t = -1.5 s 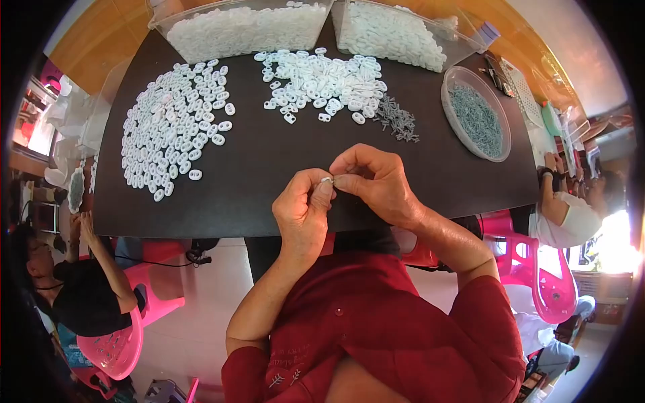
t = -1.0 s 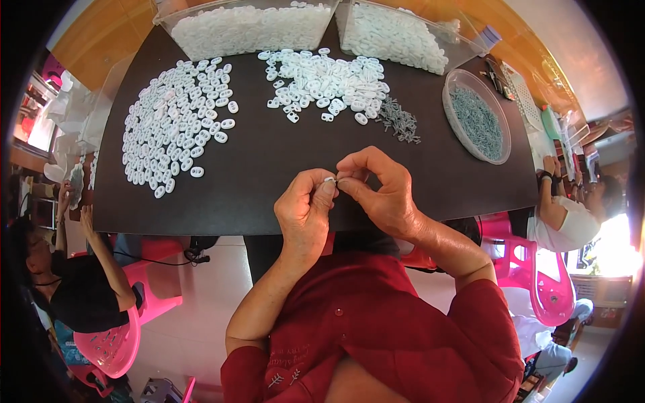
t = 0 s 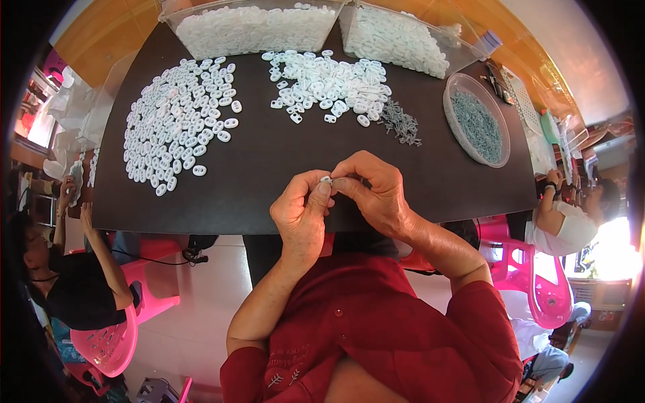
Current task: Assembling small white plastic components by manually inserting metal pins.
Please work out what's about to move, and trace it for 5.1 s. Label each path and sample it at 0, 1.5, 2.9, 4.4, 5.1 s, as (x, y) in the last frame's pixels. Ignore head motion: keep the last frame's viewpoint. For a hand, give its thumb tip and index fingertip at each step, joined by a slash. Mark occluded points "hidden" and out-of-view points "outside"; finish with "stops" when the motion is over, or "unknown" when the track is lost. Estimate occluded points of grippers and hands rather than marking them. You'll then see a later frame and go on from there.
white oval two-hole cap: (363, 120) (355, 141) (337, 168) (322, 173) (325, 170)
left hand: (326, 181)/(330, 179) (322, 181)/(323, 175) (318, 181)/(318, 169) (321, 180)/(316, 160) (316, 168)/(318, 155)
right hand: (338, 183)/(340, 177) (360, 143)/(359, 138) (341, 168)/(331, 159) (332, 173)/(323, 167) (335, 178)/(324, 158)

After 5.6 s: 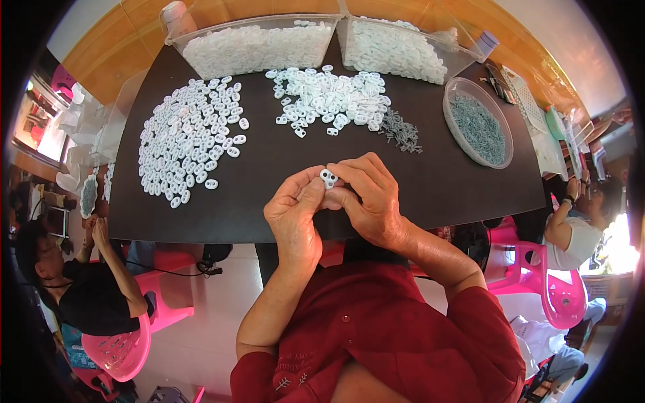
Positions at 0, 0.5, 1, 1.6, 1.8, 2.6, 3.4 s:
white plastic base piece: (329, 183) (328, 189) (321, 191) (321, 191) (321, 194) (318, 203) hidden
white oval two-hole cap: (328, 176) (326, 184) (319, 186) (320, 186) (320, 190) (318, 200) hidden
left hand: (318, 180)/(321, 169) (321, 190)/(320, 174) (310, 190)/(312, 177) (312, 194)/(311, 175) (312, 198)/(313, 180) (307, 207)/(313, 192) (297, 179)/(293, 163)
right hand: (337, 187)/(333, 167) (334, 193)/(330, 171) (328, 196)/(325, 175) (327, 195)/(328, 173) (327, 197)/(328, 177) (322, 206)/(325, 188) (347, 99)/(343, 89)

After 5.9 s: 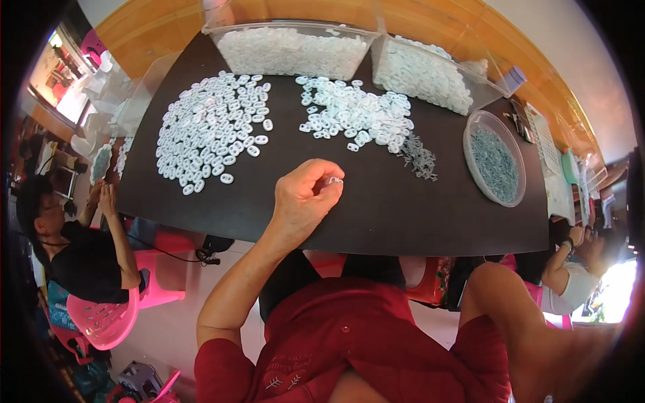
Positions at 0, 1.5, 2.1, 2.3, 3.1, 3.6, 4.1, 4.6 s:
white plastic base piece: (335, 180) (353, 192) (352, 191) hidden hidden hidden hidden hidden
left hand: (338, 185)/(340, 174) (358, 193)/(360, 192) (357, 192)/(360, 190) (356, 188)/(358, 190) (378, 179)/(377, 180) (378, 171)/(374, 181) (368, 167)/(366, 174) (373, 181)/(371, 189)
right hand: (518, 369)/(530, 363) (409, 164)/(404, 160) (402, 160)/(403, 157) (398, 163)/(399, 160) (384, 185)/(385, 185) (384, 184)/(381, 183) (401, 160)/(403, 161) (382, 194)/(383, 187)

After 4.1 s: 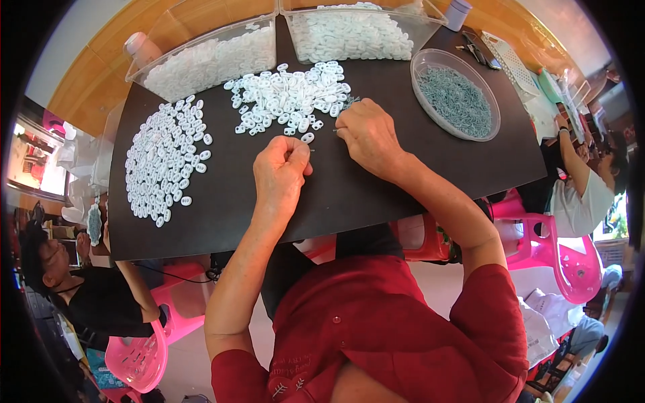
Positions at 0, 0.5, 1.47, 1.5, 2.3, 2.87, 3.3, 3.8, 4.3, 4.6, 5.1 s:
white plastic base piece: hidden hidden (292, 186) (292, 186) (293, 189) (282, 179) (279, 179) (283, 183) (283, 185) (284, 185) (292, 178)
white oval two-hole cap: (307, 137) (307, 137) (307, 137) (307, 137) (307, 137) (309, 137) (309, 155) (297, 171) (292, 176) (290, 181) (293, 174)
small gray pin: hidden hidden (300, 185) (300, 185) (294, 180) (290, 177) (286, 176) (288, 177) hidden hidden hidden
left hand: (304, 147)/(306, 155) (310, 160)/(312, 168) (294, 187)/(295, 183) (295, 187)/(296, 183) (296, 191)/(297, 188) (283, 180)/(285, 175) (280, 180)/(281, 172) (282, 183)/(284, 175) (283, 187)/(286, 178) (285, 187)/(285, 175) (288, 178)/(288, 166)
right hand: (342, 128)/(343, 128) (325, 169)/(324, 162) (309, 186)/(307, 184) (309, 187)/(306, 184) (304, 190)/(307, 192) (321, 139)/(317, 134) (315, 154)/(309, 151) (302, 167)/(295, 164) (297, 172)/(289, 169) (299, 175)/(290, 172) (302, 172)/(295, 166)

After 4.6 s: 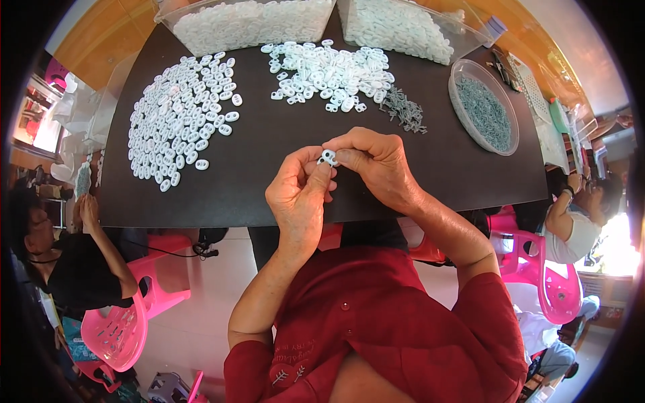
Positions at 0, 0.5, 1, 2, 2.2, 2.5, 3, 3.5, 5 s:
white plastic base piece: (324, 160) (333, 155) (343, 158) (329, 169) (333, 171) (334, 175) (326, 173) (313, 164) hidden
white oval two-hole cap: (330, 157) (334, 151) (344, 150) (330, 160) (335, 163) (335, 167) (326, 166) (315, 158) hidden
pile of white plastic pieces: (331, 75) (331, 75) (331, 75) (331, 75) (331, 75) (331, 75) (331, 75) (331, 75) (347, 77)
left hand: (326, 163)/(326, 151) (330, 153)/(330, 141) (335, 154)/(334, 142) (319, 171)/(321, 153) (322, 173)/(324, 156) (320, 174)/(323, 161) (312, 175)/(317, 165) (299, 165)/(305, 153) (329, 75)/(318, 59)
right hand: (340, 153)/(330, 148) (343, 150)/(336, 143) (347, 167)/(347, 147) (334, 176)/(333, 152) (334, 176)/(339, 152) (333, 179)/(340, 158) (328, 174)/(333, 158) (318, 165)/(318, 152) (401, 67)/(398, 64)

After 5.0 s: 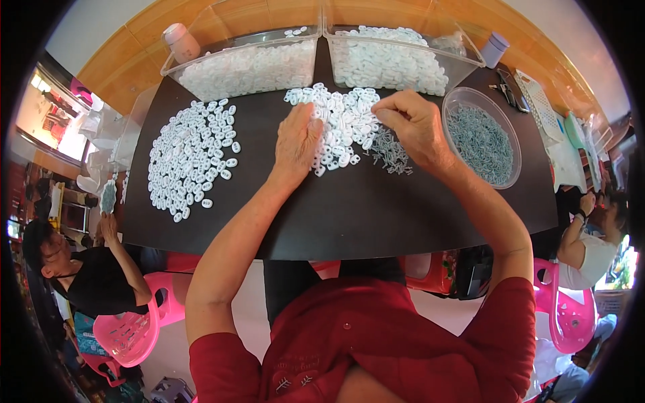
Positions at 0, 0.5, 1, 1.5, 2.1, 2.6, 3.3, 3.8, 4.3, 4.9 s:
left hand: (319, 123)/(311, 106) (291, 176)/(290, 157) (310, 189)/(305, 185) (336, 219)/(333, 210) (331, 211)/(333, 209) (329, 218)/(330, 214) unknown
right hand: (382, 113)/(380, 110) (391, 145)/(384, 138) (397, 179)/(393, 172) (346, 221)/(343, 219) (414, 175)/(412, 169) (408, 167)/(407, 161) (399, 173)/(381, 165) (399, 176)/(377, 169) (407, 185)/(396, 177) (403, 184)/(398, 177)

